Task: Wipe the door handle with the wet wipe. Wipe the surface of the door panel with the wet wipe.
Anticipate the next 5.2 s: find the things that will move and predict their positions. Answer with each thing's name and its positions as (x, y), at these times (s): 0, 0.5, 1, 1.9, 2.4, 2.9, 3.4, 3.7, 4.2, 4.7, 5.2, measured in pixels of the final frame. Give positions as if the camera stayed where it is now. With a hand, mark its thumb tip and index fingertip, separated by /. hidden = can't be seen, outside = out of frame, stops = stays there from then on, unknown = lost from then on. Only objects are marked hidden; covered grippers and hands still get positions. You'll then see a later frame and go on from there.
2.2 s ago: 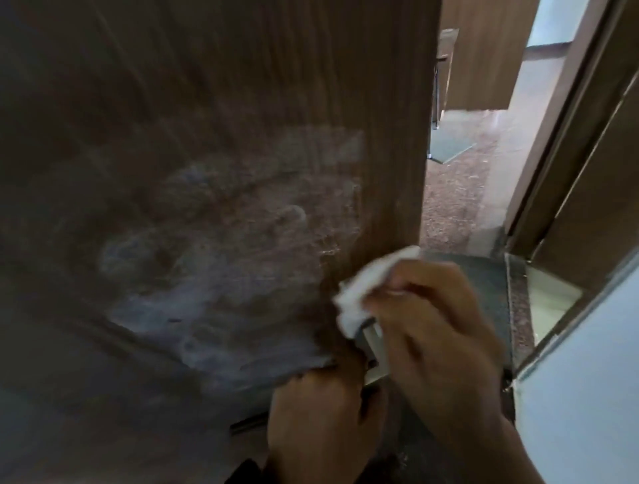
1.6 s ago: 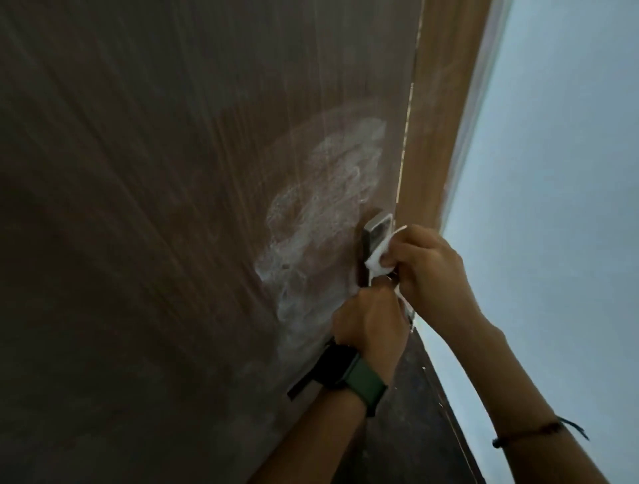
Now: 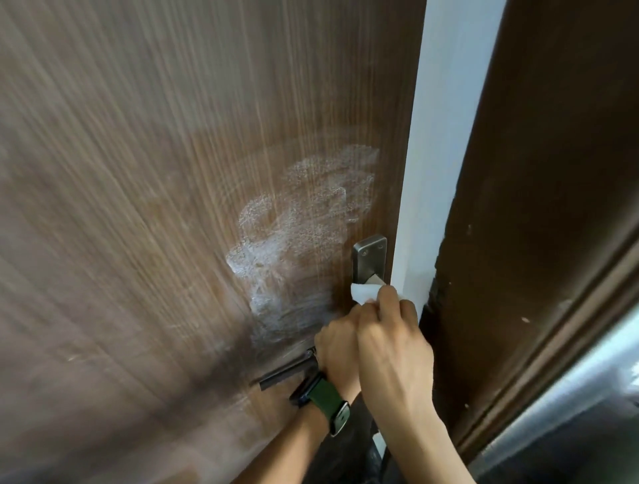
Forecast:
white wet wipe: (365, 292) (396, 344) (423, 336) (367, 400) (438, 238) (439, 179) (399, 238) (355, 242) (440, 168) (316, 192) (306, 255)
brown wooden door with metal handle: hidden hidden (160, 300) (114, 304) stops
right hand: (383, 339)/(373, 343) (409, 430)/(400, 413) (437, 373)/(425, 348) (381, 391)/(356, 373) (459, 263)/(459, 220) (383, 245)/(433, 188) (355, 314)/(388, 240) (325, 326)/(344, 247) (401, 252)/(424, 179) (311, 287)/(309, 211) (296, 332)/(296, 270)

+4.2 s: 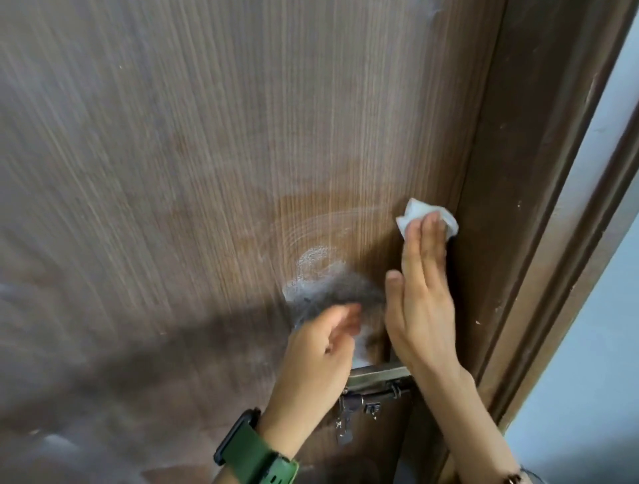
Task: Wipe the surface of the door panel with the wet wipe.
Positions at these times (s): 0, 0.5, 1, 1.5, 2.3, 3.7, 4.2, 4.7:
white wet wipe: (426, 216) (346, 220) (334, 261) (382, 226) (400, 271) (306, 329) (308, 346) (309, 321)
left hand: (349, 332)/(372, 306) (322, 289)/(340, 251) (279, 309)/(306, 271) (306, 337)/(323, 307) (258, 380)/(269, 334) (233, 444)/(245, 386) (252, 421)/(265, 370) (257, 432)/(269, 388)
right hand: (396, 266)/(417, 222) (334, 279)/(340, 231) (319, 314)/(326, 270) (352, 276)/(374, 234) (369, 317)/(395, 276) (259, 380)/(296, 335) (266, 386)/(301, 342) (266, 355)/(304, 319)

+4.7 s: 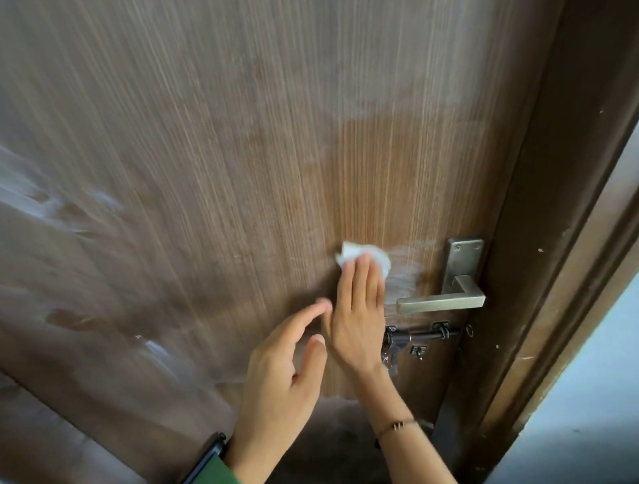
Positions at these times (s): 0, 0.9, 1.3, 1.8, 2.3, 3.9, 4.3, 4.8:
white wet wipe: (362, 256) (409, 245) (425, 248) (424, 246) (395, 286) (443, 325) (413, 320) (411, 321)
left hand: (321, 332)/(331, 297) (338, 343)/(356, 309) (343, 360)/(362, 329) (354, 371)/(377, 339) (375, 381)/(388, 343) (390, 391)/(415, 365) (399, 350)/(422, 334) (370, 333)/(392, 312)
right hand: (323, 284)/(357, 255) (364, 278)/(405, 244) (376, 281)/(418, 249) (379, 276)/(423, 244) (357, 314)/(382, 290) (394, 315)/(438, 323) (376, 333)/(404, 318) (365, 328)/(403, 313)

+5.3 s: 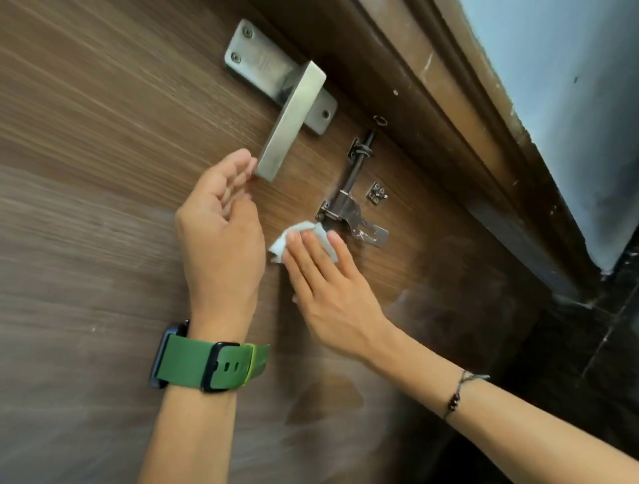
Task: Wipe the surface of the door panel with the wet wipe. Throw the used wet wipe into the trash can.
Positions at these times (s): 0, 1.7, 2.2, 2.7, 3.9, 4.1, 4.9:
white wet wipe: (302, 237) (263, 199) (127, 67) outside hidden hidden hidden
left hand: (247, 201)/(246, 149) (253, 192)/(255, 129) unknown
right hand: (303, 288)/(297, 249) (257, 274)/(279, 232) unknown

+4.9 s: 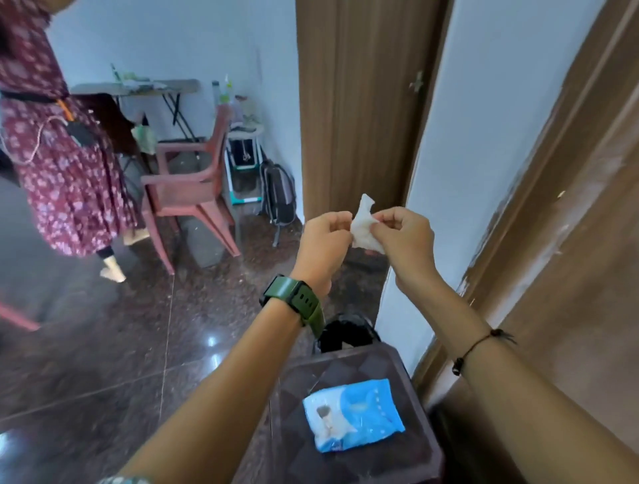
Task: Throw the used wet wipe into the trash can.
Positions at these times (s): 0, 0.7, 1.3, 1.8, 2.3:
white wet wipe: (364, 226) (359, 298) (355, 319) stops
left hand: (349, 239)/(355, 218) (345, 310)/(347, 306) (340, 323)/(344, 319) (339, 316)/(347, 316) (340, 323)/(344, 322)
right hand: (370, 218)/(370, 215) (364, 308)/(361, 309) (362, 327)/(361, 324) (362, 316)/(352, 312) (360, 310)/(350, 307)

